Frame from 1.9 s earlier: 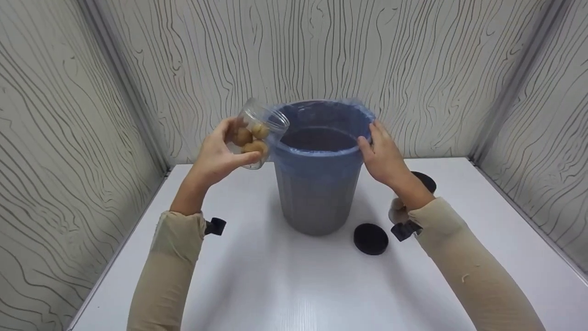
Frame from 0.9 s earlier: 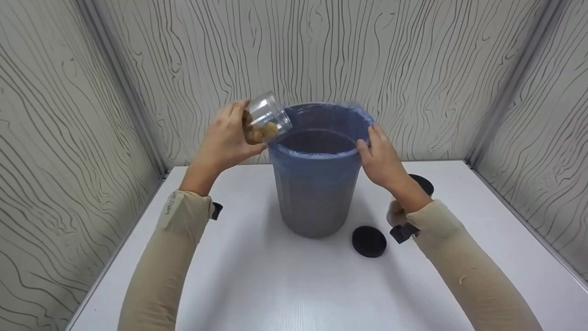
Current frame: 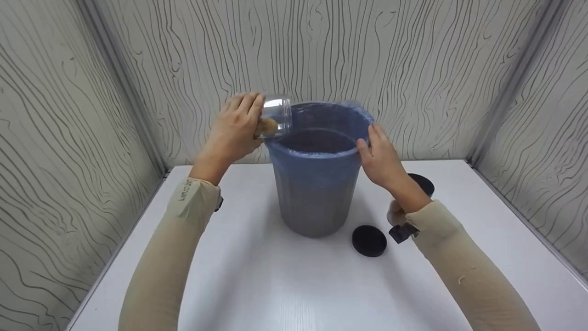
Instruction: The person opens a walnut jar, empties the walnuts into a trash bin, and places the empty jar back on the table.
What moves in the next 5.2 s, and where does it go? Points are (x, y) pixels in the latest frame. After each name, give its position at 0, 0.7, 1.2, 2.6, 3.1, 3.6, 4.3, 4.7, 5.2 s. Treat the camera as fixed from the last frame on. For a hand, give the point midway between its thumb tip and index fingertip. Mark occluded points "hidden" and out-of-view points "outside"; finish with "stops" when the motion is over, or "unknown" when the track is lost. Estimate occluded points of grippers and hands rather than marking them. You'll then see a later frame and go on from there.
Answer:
short clear plastic jar: (269, 119) (277, 119) (283, 119) (283, 118) (279, 118) (262, 116) (251, 118) (243, 124) (235, 141)
bunch of walnuts: (266, 127) (280, 129) (284, 131) hidden hidden hidden hidden hidden hidden
left hand: (270, 126) (274, 121) (279, 121) (279, 119) (274, 119) (263, 126) (252, 132) (244, 138) (240, 154)

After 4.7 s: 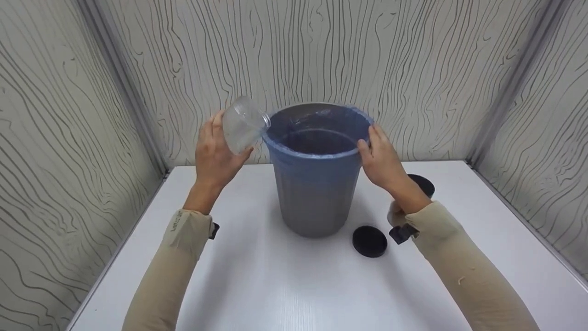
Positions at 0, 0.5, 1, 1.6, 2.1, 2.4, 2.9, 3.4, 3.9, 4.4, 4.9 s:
short clear plastic jar: (243, 125) (235, 141) (229, 165) (235, 185) (240, 195) (242, 199) (242, 205) (243, 207) (242, 208) stops
left hand: (245, 139) (241, 155) (238, 177) (244, 196) (249, 205) (249, 209) (249, 214) stops

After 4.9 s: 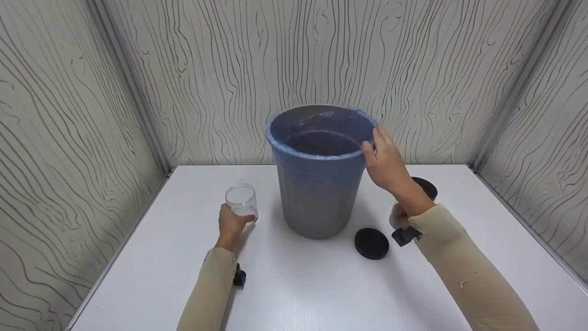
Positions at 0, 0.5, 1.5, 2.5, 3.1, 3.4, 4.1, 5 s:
left hand: (251, 218) (245, 215) (262, 201) (296, 227) (310, 239) (315, 242) (319, 245) (320, 244)

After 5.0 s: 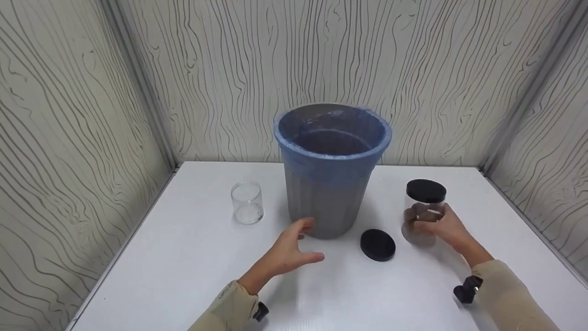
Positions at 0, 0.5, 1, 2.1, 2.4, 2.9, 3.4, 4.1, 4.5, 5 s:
tall clear walnut jar with black lid: (423, 210) (421, 215) (407, 224) (359, 249) (351, 251) (345, 254) stops
left hand: (326, 244) (325, 242) (329, 240) (341, 243) (342, 244) (344, 245) (340, 242) stops
right hand: (429, 221) (423, 231) (413, 237) (369, 262) (360, 263) (354, 267) (354, 261) (352, 263) stops

